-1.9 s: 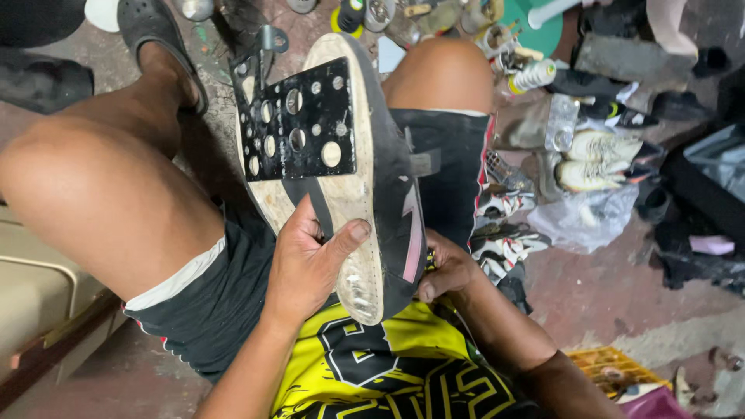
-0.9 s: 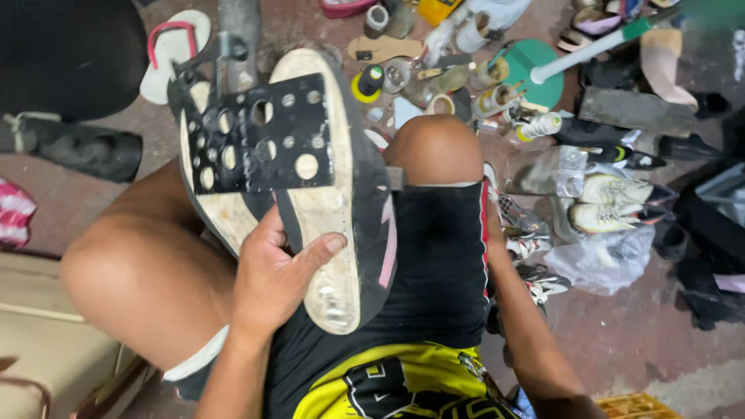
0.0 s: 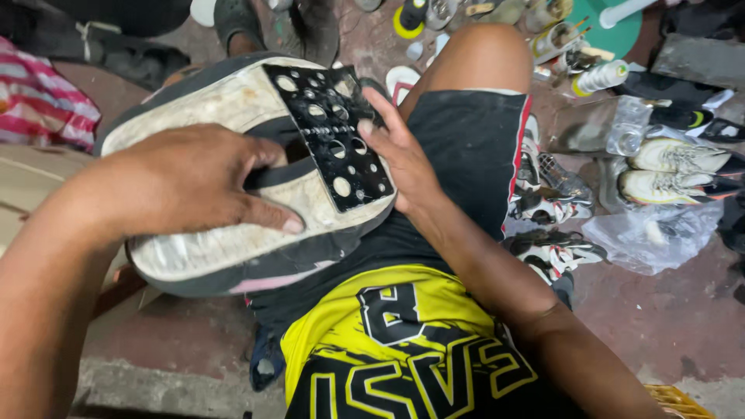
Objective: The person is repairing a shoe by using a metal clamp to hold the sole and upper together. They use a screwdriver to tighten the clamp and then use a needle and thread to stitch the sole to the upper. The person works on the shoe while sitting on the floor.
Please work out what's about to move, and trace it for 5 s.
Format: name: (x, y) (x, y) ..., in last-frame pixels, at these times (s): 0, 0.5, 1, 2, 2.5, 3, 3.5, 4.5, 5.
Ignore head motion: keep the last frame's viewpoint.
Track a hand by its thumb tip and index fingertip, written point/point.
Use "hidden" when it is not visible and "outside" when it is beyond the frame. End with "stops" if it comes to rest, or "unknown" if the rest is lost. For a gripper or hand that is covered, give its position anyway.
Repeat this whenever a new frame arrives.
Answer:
pair of black and pink shoes joined by a perforated metal plate: (256, 175) (252, 145) (253, 156) (287, 153) (291, 142) (291, 139) (348, 146) (310, 146) (315, 148)
left hand: (299, 228)/(280, 174) (170, 305)/(185, 246) (268, 263)/(247, 228) (307, 253)/(293, 217) (309, 239)/(284, 207) (296, 236)/(258, 193) (344, 245)/(325, 202) (311, 238)/(293, 196) (304, 239)/(297, 205)
right hand: (362, 128)/(358, 94) (374, 134)/(375, 106) (378, 136)/(373, 111) (418, 113)/(428, 68) (410, 111)/(432, 61) (418, 123)/(446, 79) (466, 157)/(532, 112) (347, 245)/(340, 208) (320, 246)/(316, 200)

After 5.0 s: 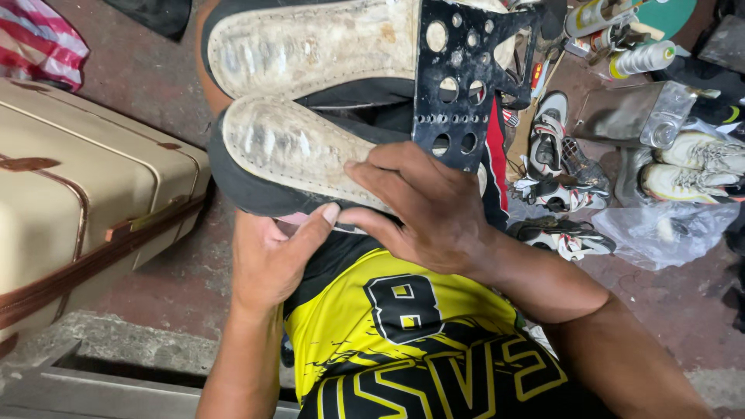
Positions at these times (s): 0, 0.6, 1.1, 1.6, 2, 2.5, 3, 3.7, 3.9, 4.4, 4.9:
pair of black and pink shoes joined by a perforated metal plate: (355, 107) (360, 106) (362, 105) (364, 106) (357, 114) (358, 111) (339, 113) (361, 114) (365, 112) (368, 113) (341, 129)
left hand: (331, 212)/(326, 172) (336, 191)/(327, 172) (334, 192)/(326, 166) (338, 190)/(332, 167) (325, 206)/(313, 167) (311, 195)/(299, 165) (317, 215)/(300, 185) (345, 256)/(320, 180) (353, 237)/(326, 165) (354, 231)/(344, 164) (327, 275)/(324, 209)
right hand: (351, 221)/(356, 169) (349, 193)/(350, 161) (353, 196)/(352, 162) (354, 200)/(356, 165) (366, 197)/(350, 171) (357, 201)/(339, 175) (463, 152)/(449, 112) (443, 182)/(484, 133) (444, 189)/(482, 134) (451, 223)/(483, 139) (434, 261)/(442, 171)

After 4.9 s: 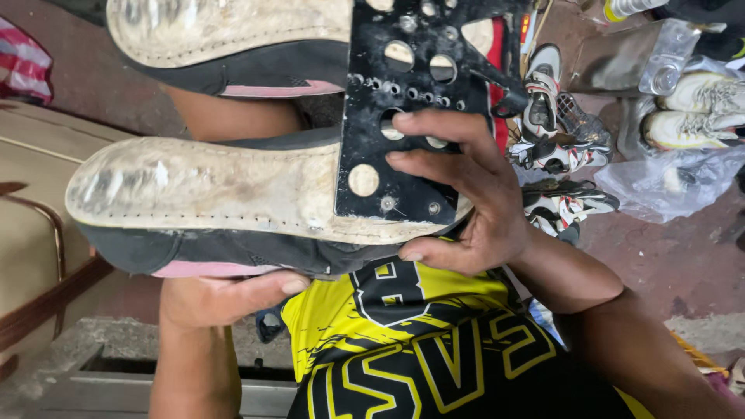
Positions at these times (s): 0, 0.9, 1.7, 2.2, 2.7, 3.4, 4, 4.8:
pair of black and pink shoes joined by a perforated metal plate: (291, 128) (277, 136) (262, 113) (297, 124) (299, 92) (274, 109) (283, 106) (281, 105)
left hand: (296, 280)/(287, 212) (347, 253)/(327, 214) (355, 229)/(337, 193) unknown
right hand: (403, 260)/(402, 164) (394, 231)/(391, 128) (390, 212)/(390, 107) (407, 234)/(413, 102) (422, 197)/(414, 88) (406, 210)/(395, 99) (397, 209)/(400, 100) (393, 199)/(408, 94)

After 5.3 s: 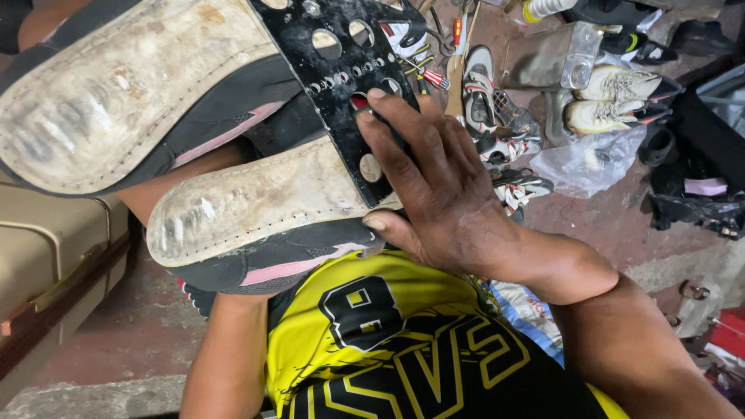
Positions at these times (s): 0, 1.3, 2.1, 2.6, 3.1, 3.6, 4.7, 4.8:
pair of black and pink shoes joined by a perforated metal plate: (233, 134) (291, 210) (259, 254) (241, 266) (244, 249) (251, 225) (253, 208) (255, 222)
left hand: (299, 210)/(304, 158) (234, 274)/(238, 225) (257, 293)/(260, 243) (251, 299)/(258, 243) (282, 288)/(275, 238) (263, 274)/(247, 222) (233, 335)/(230, 276) (185, 356)/(213, 311)
right hand: (371, 223)/(372, 120) (428, 238)/(404, 209) (381, 298)/(338, 307) (358, 284)/(319, 292) (362, 284)/(326, 283) (385, 268)/(382, 277) (358, 260)/(348, 270) (361, 261)/(354, 269)

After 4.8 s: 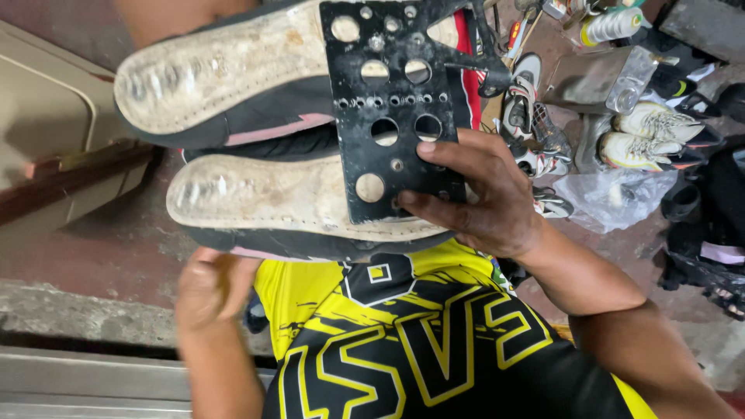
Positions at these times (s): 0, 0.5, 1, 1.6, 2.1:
pair of black and pink shoes joined by a perforated metal plate: (314, 134) (317, 143) (308, 134) (324, 91) (359, 73)
left hand: (207, 263)/(237, 231) (275, 254)/(250, 166) (258, 235)/(241, 172) (251, 131)/(187, 57) (442, 22)/outside
right hand: (405, 200)/(403, 198) (430, 201)/(426, 198) (463, 192)/(457, 124) (427, 104)/(403, 77) outside

